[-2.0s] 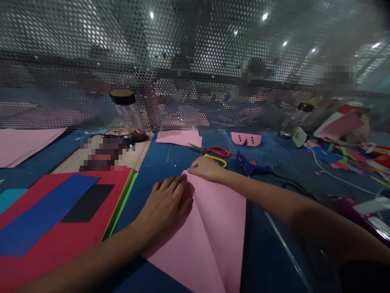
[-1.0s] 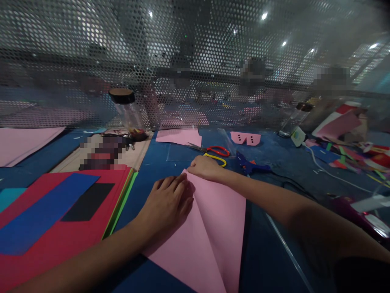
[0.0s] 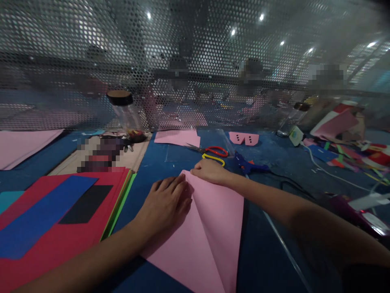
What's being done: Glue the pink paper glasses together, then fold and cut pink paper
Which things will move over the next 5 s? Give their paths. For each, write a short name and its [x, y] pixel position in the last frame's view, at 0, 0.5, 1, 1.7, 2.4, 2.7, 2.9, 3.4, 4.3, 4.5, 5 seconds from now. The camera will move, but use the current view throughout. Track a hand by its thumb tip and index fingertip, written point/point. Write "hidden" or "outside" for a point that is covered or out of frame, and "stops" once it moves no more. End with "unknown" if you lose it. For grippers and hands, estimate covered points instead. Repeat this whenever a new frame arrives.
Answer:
right hand: [192, 172]/[199, 179] [192, 171]/[197, 179] [192, 172]/[198, 178] [191, 171]/[197, 177] [192, 173]/[202, 180] [195, 174]/[202, 181] [195, 174]/[202, 181] [195, 174]/[205, 182] [199, 175]/[205, 183] stops

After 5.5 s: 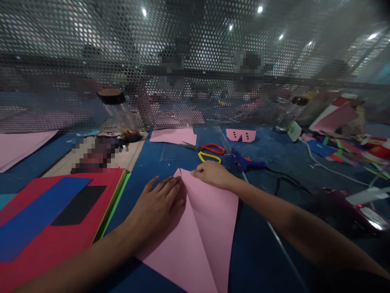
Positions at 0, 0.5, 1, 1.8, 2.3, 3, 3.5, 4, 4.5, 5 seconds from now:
left hand: [181, 198]/[184, 183] [181, 199]/[184, 185] [179, 199]/[184, 185] [179, 198]/[186, 187] [182, 206]/[186, 188] [180, 207]/[188, 192] [181, 208]/[190, 192] [179, 206]/[190, 196] [180, 206]/[191, 199] [181, 214]/[193, 200]
right hand: [193, 173]/[203, 181] [194, 175]/[203, 181] [193, 176]/[203, 182] [197, 178]/[208, 185] [200, 177]/[208, 186] [199, 178]/[209, 186] [200, 178]/[209, 186] [201, 179]/[211, 187] [201, 179]/[213, 187] [205, 183]/[214, 190]

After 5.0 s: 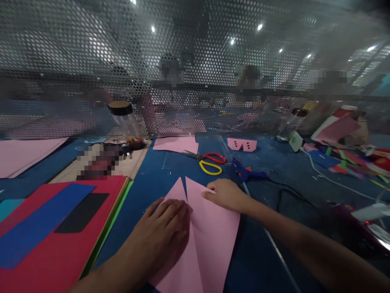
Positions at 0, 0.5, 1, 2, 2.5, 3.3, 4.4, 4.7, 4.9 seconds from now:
creased pink paper sheet: [193, 232] [195, 232] [194, 233] [191, 228] [192, 227] stops
left hand: [181, 224]/[193, 210] [180, 226]/[192, 212] [183, 233]/[192, 213] [185, 235]/[192, 211] stops
right hand: [206, 193]/[214, 200] [208, 196]/[222, 200] [211, 196]/[223, 201] [212, 192]/[222, 199] [213, 194]/[225, 200] [214, 192]/[225, 199] [218, 192]/[232, 198] stops

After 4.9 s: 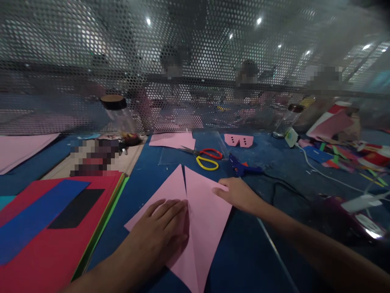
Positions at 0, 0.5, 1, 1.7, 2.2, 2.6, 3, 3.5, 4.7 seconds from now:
left hand: [182, 229]/[191, 207] [181, 229]/[190, 208] [181, 230]/[191, 209] [180, 227]/[191, 211] [182, 228]/[191, 210] [180, 228]/[191, 210] [182, 230]/[193, 212] [178, 230]/[194, 213] [180, 231]/[193, 217]

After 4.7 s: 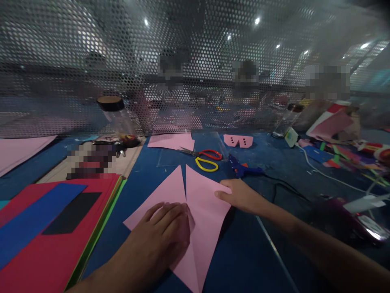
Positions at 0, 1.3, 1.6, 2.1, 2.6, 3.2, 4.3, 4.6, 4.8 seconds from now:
right hand: [217, 193]/[227, 196] [212, 189]/[220, 198] [215, 192]/[220, 199] [217, 193]/[225, 200] [218, 194]/[226, 201] [215, 197]/[226, 210] [212, 195]/[221, 204] [213, 196]/[223, 204] [213, 196]/[224, 204]

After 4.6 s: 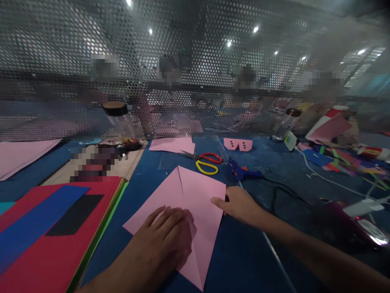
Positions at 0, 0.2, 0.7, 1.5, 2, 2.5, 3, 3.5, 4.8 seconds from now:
right hand: [213, 198]/[223, 207] [213, 198]/[225, 207] [214, 199]/[226, 209] [215, 200]/[229, 213] [215, 200]/[230, 214] [215, 199]/[229, 214] [215, 198]/[230, 216] [215, 199]/[231, 216] [213, 194]/[215, 204]

